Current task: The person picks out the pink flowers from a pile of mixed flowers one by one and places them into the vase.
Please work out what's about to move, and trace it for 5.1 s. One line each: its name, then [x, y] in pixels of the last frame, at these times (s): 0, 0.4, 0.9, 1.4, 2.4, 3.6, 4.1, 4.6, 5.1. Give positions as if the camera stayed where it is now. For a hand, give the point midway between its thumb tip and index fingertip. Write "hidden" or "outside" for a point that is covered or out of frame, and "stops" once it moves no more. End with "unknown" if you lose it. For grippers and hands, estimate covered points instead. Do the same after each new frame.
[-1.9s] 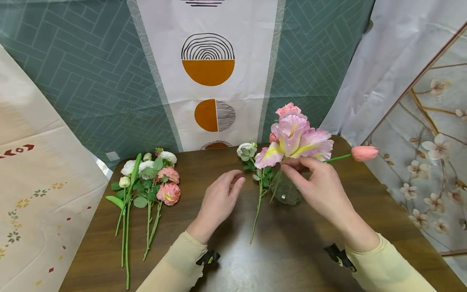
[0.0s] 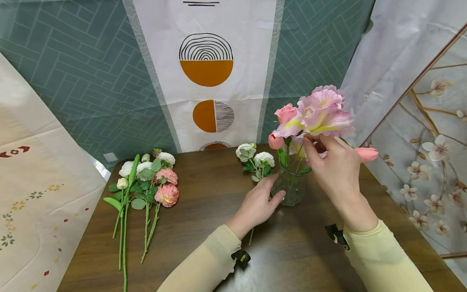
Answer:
lilac-pink iris with yellow streaks: [316, 120] [308, 131] [304, 140] [301, 144] [303, 147] [321, 144] [320, 143] [319, 146] [319, 147]
right hand: [306, 140] [301, 150] [297, 158] [293, 163] [294, 166] [301, 161] [305, 160] [299, 165] [293, 165]

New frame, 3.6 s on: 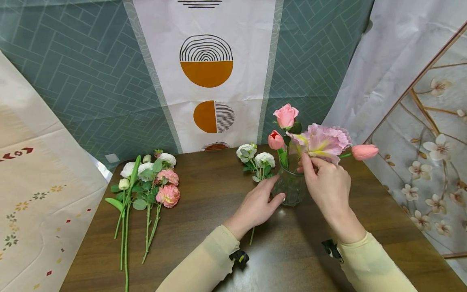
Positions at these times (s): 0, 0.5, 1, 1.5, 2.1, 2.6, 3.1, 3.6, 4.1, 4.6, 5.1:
coral-pink peony stem with two blooms and a bud: [167, 197] [167, 197] [167, 197] [167, 197] [167, 197] [167, 197] [167, 197] [167, 197] [171, 194] [181, 194] [187, 187]
right hand: [301, 161] [305, 159] [299, 165] [292, 165] [266, 180] [250, 188] [241, 193] [240, 195] [241, 195] stops

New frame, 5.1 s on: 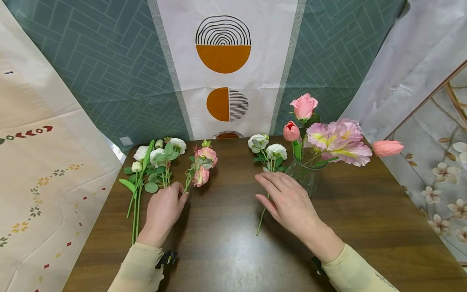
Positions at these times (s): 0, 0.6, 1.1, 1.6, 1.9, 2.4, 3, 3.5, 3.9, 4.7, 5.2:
coral-pink peony stem with two blooms and a bud: [198, 175] [207, 161] [215, 149] [231, 142] [238, 139] [245, 139] [249, 142] [254, 144] [260, 147] [284, 147] [329, 144]
left hand: [181, 195] [191, 184] [203, 175] [222, 170] [230, 168] [241, 171] [245, 176] [248, 177] [250, 179] [244, 176] [251, 179]
right hand: [254, 187] [255, 186] [257, 184] [256, 182] [252, 183] [248, 185] [246, 188] [247, 189] [250, 190] [271, 185] [301, 170]

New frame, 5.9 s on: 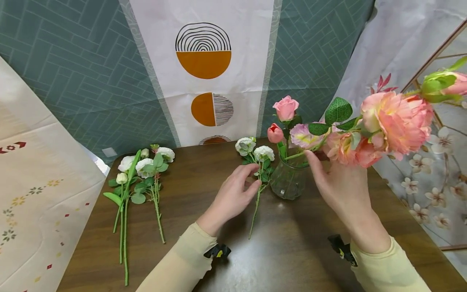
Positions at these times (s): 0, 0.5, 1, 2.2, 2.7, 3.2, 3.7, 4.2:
coral-pink peony stem with two blooms and a bud: [354, 144] [340, 147] [317, 151] [293, 155] [291, 155] [292, 152] [291, 157] [287, 163]
left hand: [258, 175] [267, 174] [271, 176] stops
right hand: [310, 151] [306, 156] [302, 164] [294, 169] [294, 168] [296, 167] [298, 172] [294, 171]

